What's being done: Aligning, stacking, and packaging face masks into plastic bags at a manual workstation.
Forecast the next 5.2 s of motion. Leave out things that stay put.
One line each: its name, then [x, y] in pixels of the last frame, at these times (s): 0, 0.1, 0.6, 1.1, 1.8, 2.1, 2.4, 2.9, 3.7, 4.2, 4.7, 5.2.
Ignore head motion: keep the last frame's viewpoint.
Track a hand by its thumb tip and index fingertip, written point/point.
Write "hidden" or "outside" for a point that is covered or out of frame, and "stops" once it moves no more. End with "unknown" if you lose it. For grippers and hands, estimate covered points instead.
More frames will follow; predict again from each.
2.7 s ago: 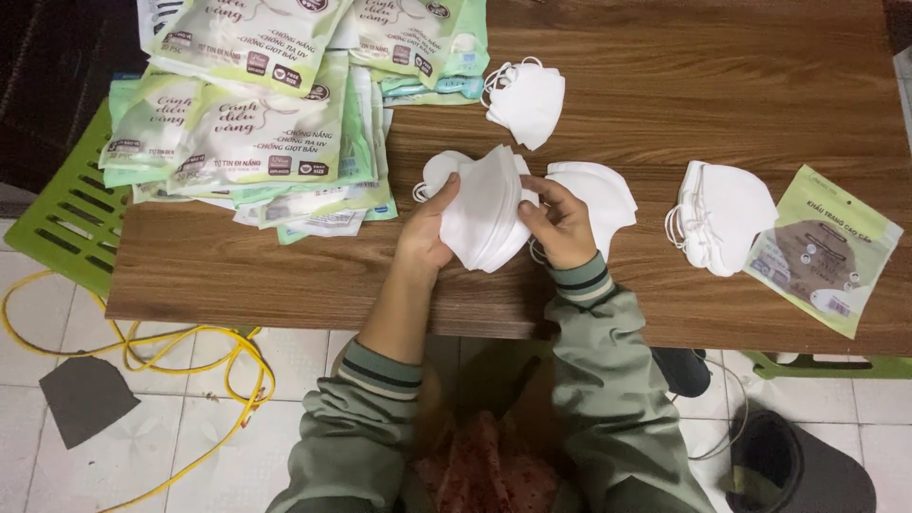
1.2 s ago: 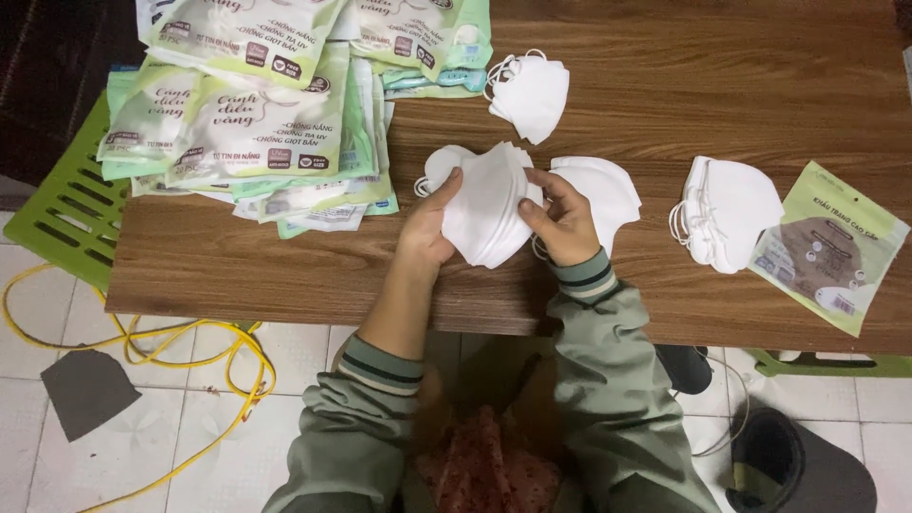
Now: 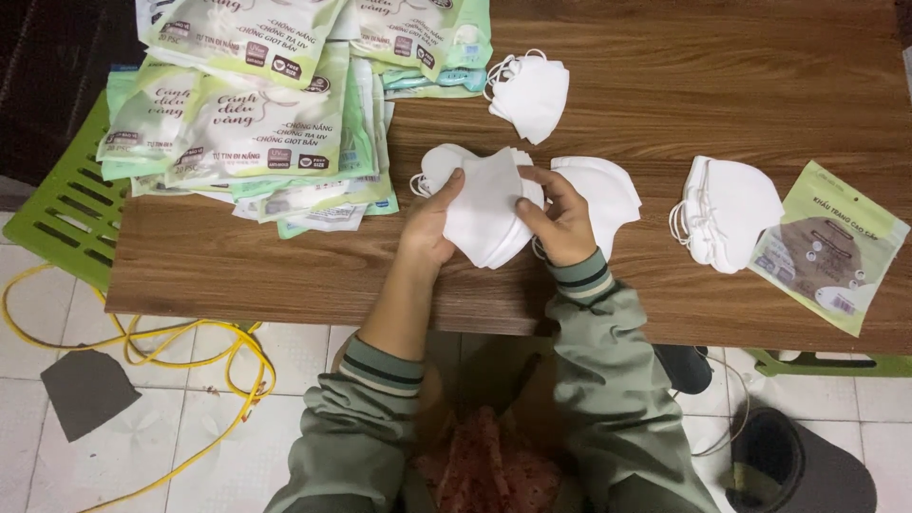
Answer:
thick stack of white face masks: [487, 205] [489, 206] [486, 197] [492, 195] [482, 195] [493, 187] [496, 188] [466, 170] [434, 203] [470, 189] [556, 185] [626, 169]
green plastic mask bag: [828, 247] [828, 247] [828, 247] [828, 247] [828, 247] [828, 247] [828, 247] [830, 260] [681, 138] [534, 208] [485, 218] [478, 227]
thin stack of white face masks: [600, 195] [600, 195] [600, 195] [600, 195] [600, 195] [600, 195] [600, 195] [600, 195] [600, 195] [600, 195] [600, 195] [687, 181]
left hand: [457, 175]/[462, 179] [459, 174]/[461, 178] [498, 201]/[472, 152] [495, 254]/[467, 162] [465, 223]/[468, 210] [509, 240]/[486, 208] [495, 227]/[478, 214] [487, 209]/[476, 207] [463, 250]/[461, 277] [465, 237]/[469, 245] [508, 241]/[498, 213] [451, 275]/[481, 258]
right hand: [515, 203]/[523, 170] [512, 204]/[524, 171] [496, 230]/[515, 187] [500, 218]/[518, 192] [499, 220]/[504, 204] [508, 217]/[521, 194] [586, 193]/[601, 171] [756, 300]/[805, 287] [644, 220]/[646, 211] [499, 302]/[494, 238] [567, 201]/[575, 194] [639, 176]/[655, 184]

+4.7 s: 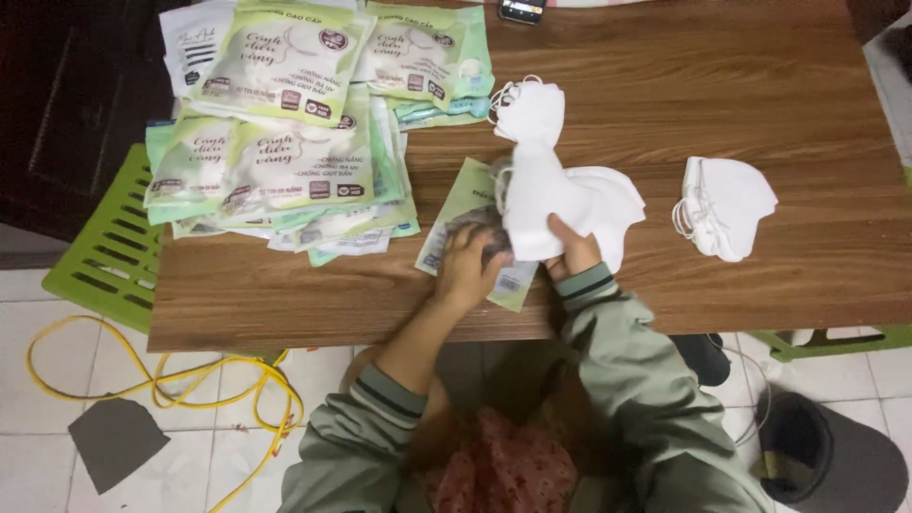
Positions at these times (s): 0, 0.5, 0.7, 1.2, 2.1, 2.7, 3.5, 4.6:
thick stack of white face masks: [542, 200] [605, 179] [596, 178] [564, 212] [571, 212] [503, 270] [511, 280] [505, 318]
green plastic mask bag: [480, 235] [475, 244] [433, 263] [422, 263] [436, 252] [431, 270] [450, 272] [501, 313]
thin stack of white face masks: [606, 208] [663, 183] [662, 183] [651, 197] stops
left hand: [504, 254]/[491, 230] [453, 292]/[480, 273] [469, 259]/[463, 243] [476, 290]/[465, 272] [473, 275]/[472, 265] [455, 262]/[459, 263] [485, 270]/[481, 265] [478, 263]/[479, 267]
right hand: [554, 212]/[560, 206] [617, 184]/[633, 190] [603, 187]/[620, 181] [578, 218]/[590, 203] [585, 220]/[601, 204] [519, 264]/[518, 248] [515, 275]/[524, 259] [547, 248]/[563, 236]

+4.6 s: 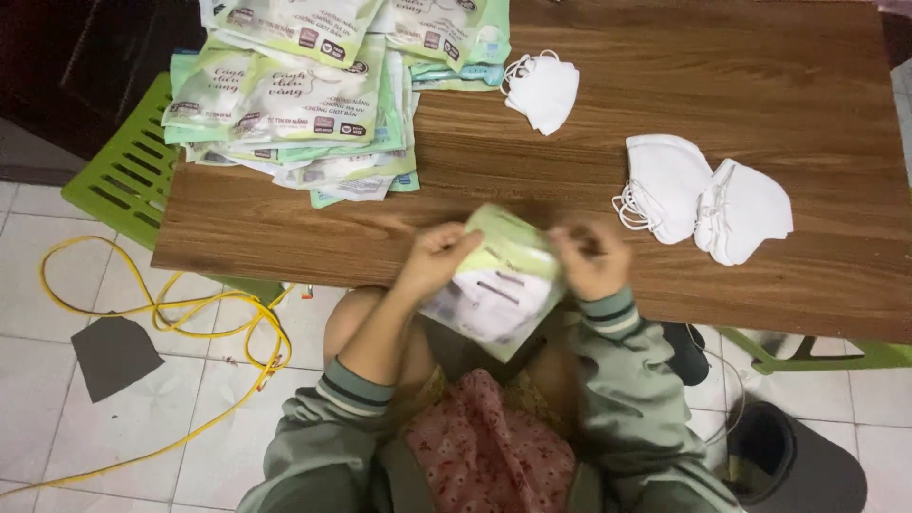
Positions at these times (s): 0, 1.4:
thick stack of white face masks: [497, 292] [538, 248]
green plastic mask bag: [493, 282] [536, 231]
left hand: [479, 234]/[479, 239] [441, 255]/[430, 237]
right hand: [549, 230]/[566, 221] [583, 204]/[592, 199]

